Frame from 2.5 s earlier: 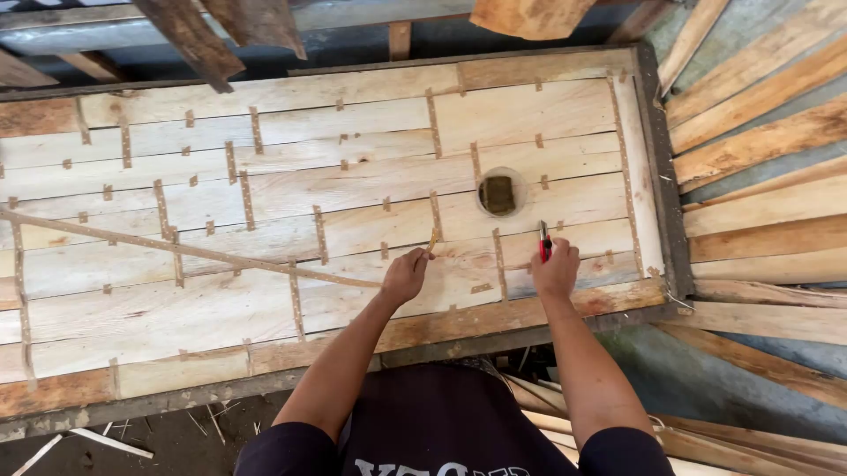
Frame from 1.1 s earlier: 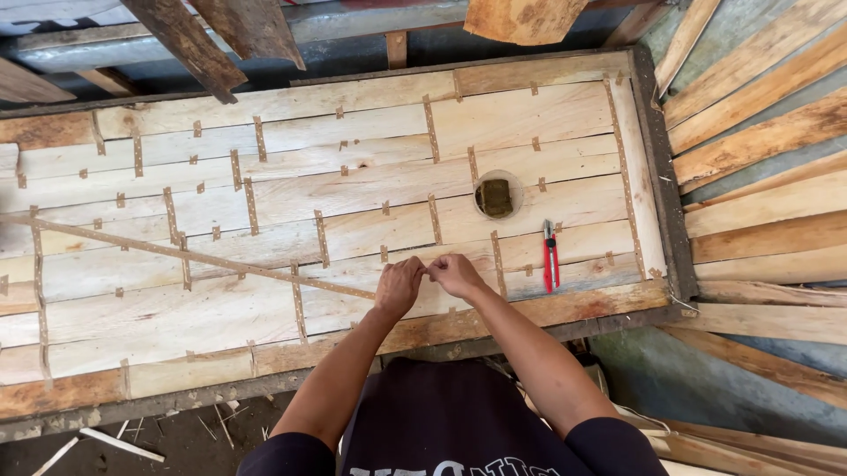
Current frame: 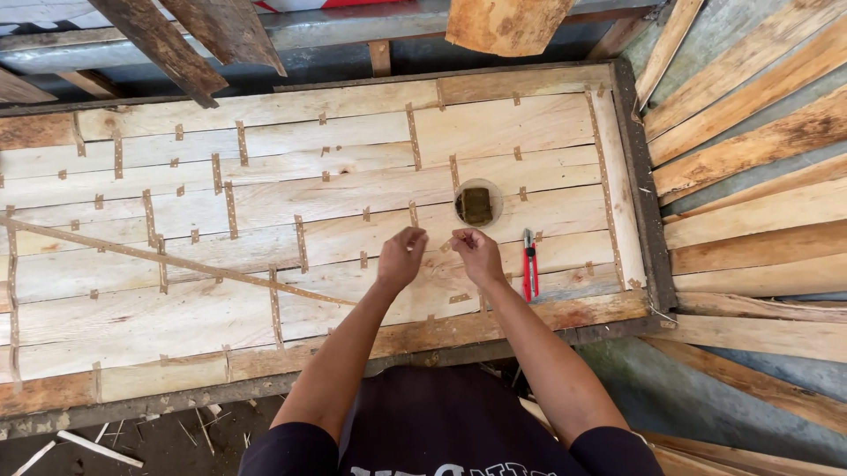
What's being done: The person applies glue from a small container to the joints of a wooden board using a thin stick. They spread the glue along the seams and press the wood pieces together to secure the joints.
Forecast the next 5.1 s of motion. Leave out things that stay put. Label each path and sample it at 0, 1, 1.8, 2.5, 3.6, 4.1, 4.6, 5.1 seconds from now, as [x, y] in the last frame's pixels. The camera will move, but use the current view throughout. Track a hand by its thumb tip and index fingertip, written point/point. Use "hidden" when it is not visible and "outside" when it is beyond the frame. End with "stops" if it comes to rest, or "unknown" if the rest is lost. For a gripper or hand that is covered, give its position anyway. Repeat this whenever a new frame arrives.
short brown tape piece: [447, 245] [473, 194] [470, 192] [463, 201] [432, 264] [419, 269] [416, 263] [416, 261]
left hand: [426, 236]/[423, 233] [464, 203]/[460, 205] [464, 198]/[459, 199] [463, 213]/[458, 215] [413, 285]/[409, 286] [406, 287]/[407, 263] stops
right hand: [452, 239]/[452, 233] [485, 192]/[490, 176] [467, 191]/[483, 187] [466, 191]/[481, 191] [438, 249]/[442, 249] [423, 254]/[428, 254] [414, 246]/[419, 245] [412, 243]/[418, 243]

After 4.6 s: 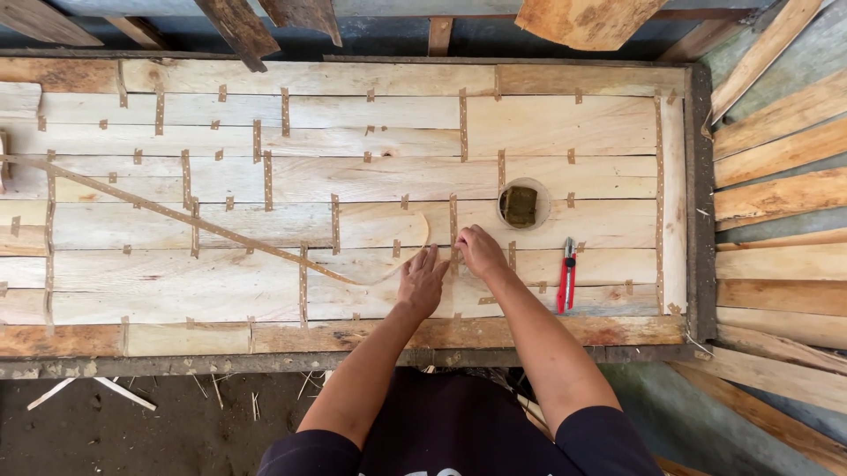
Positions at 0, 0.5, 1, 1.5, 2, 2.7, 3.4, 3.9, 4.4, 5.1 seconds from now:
left hand: [438, 282]/[446, 259] [438, 282]/[445, 260] [438, 283]/[445, 260] [439, 283]/[445, 260] [438, 283]/[444, 261] [444, 283]/[442, 264] [456, 265]/[451, 274] [470, 268]/[464, 273] [438, 262]/[434, 268] [428, 260]/[423, 263]
right hand: [456, 244]/[461, 245] [454, 241]/[460, 241] [453, 242]/[459, 242] [453, 244]/[462, 237] [452, 238]/[466, 234] [452, 250]/[465, 238] [448, 251]/[464, 242] [448, 250]/[463, 245] [451, 261]/[465, 243] [447, 250]/[467, 244]

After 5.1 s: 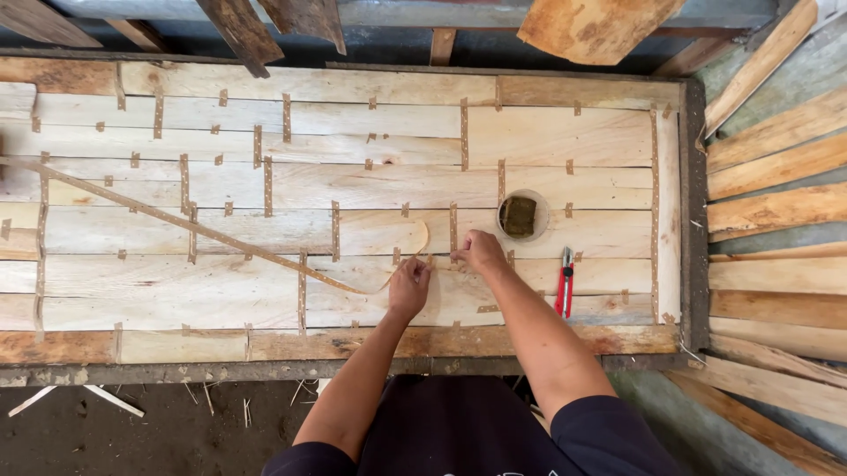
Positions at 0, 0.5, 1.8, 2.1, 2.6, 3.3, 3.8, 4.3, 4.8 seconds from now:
short brown tape piece: [443, 260] [443, 257] [452, 273] [463, 274] hidden hidden hidden hidden hidden
small brown tape scrap: hidden hidden hidden hidden [522, 226] [522, 213] [520, 211] [520, 210] [544, 206]
left hand: [430, 267]/[424, 270] [430, 267]/[425, 270] [445, 281]/[444, 279] [458, 277]/[454, 277] [481, 261]/[473, 260] [517, 236]/[517, 211] [520, 230]/[519, 208] [519, 230]/[518, 207] [520, 240]/[514, 217]
right hand: [448, 257]/[468, 252] [449, 250]/[469, 250] [455, 272]/[457, 268] [468, 276]/[473, 276] [532, 229]/[534, 226] [526, 215]/[526, 213] [525, 210]/[526, 209] [522, 211]/[524, 211] [553, 209]/[558, 205]

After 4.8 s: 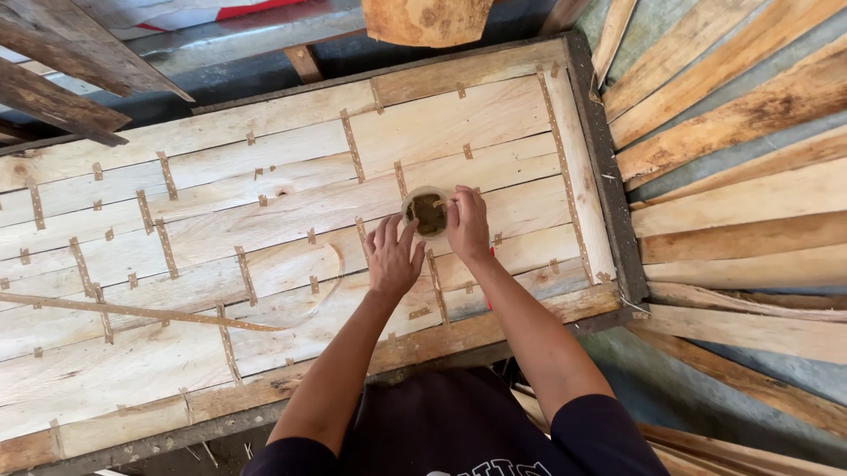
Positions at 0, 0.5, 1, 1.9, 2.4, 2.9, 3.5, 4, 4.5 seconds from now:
red utility knife: [490, 271] [490, 271] [485, 266] [438, 302] [445, 295] stops
small brown tape scrap: [441, 202] [507, 229] [500, 240] [426, 276] [423, 298] [474, 286] [548, 236] [513, 257] [529, 259]
left hand: [423, 243]/[413, 220] [408, 302]/[397, 275] [402, 308]/[397, 276] [400, 364]/[400, 327] [395, 354]/[401, 320] [412, 329]/[408, 315] [477, 313]/[486, 288] [472, 318]/[482, 287] [472, 317]/[485, 285]
right hand: [450, 203]/[454, 198] [502, 260]/[510, 233] [475, 282]/[505, 245] [413, 323]/[433, 284] [419, 336]/[428, 302] [469, 324]/[479, 292] [540, 273]/[552, 240] [519, 277]/[517, 254] [535, 259]/[537, 260]

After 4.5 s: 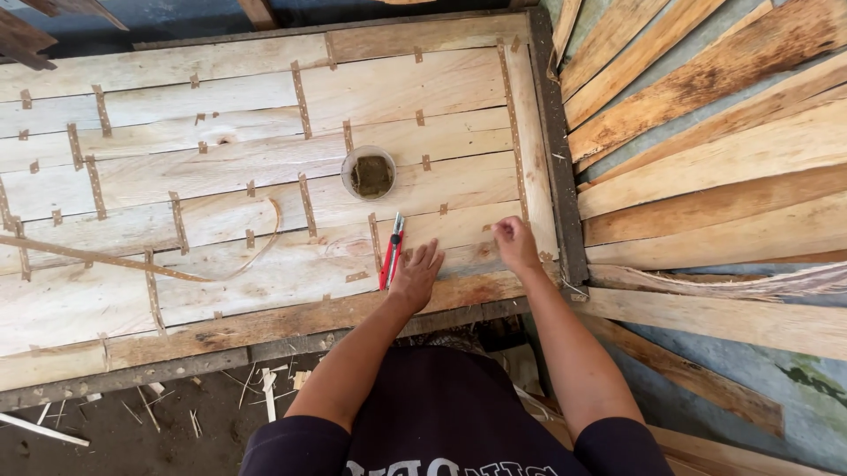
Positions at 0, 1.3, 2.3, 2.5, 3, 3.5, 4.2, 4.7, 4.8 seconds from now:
small brown tape scrap: [487, 227] [456, 247] stops
right hand: [492, 227]/[495, 229] [458, 244]/[465, 245] [458, 244]/[460, 245] [457, 245]/[459, 246] [450, 249]/[459, 244] [456, 244]/[462, 228] [455, 246]/[470, 235] [452, 238]/[469, 234] [454, 236]/[470, 234]

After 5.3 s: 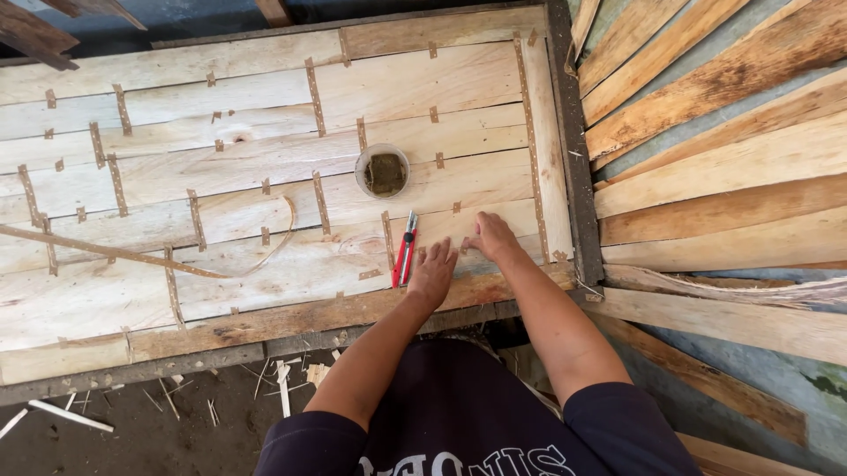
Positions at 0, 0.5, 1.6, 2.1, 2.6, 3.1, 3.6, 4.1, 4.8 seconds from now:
left hand: [444, 277]/[454, 248] [444, 275]/[455, 247] [456, 254]/[451, 245] [460, 264]/[450, 250] [463, 261]/[452, 249] [460, 262]/[450, 248] [460, 261]/[450, 248] [460, 258]/[451, 248] [491, 176]/[487, 144]
right hand: [461, 245]/[480, 231] [463, 251]/[481, 229] [467, 258]/[486, 232] [466, 256]/[488, 237] [469, 259]/[485, 242] [463, 245]/[487, 241] [461, 245]/[484, 238] [466, 254]/[484, 240] [530, 166]/[534, 166]

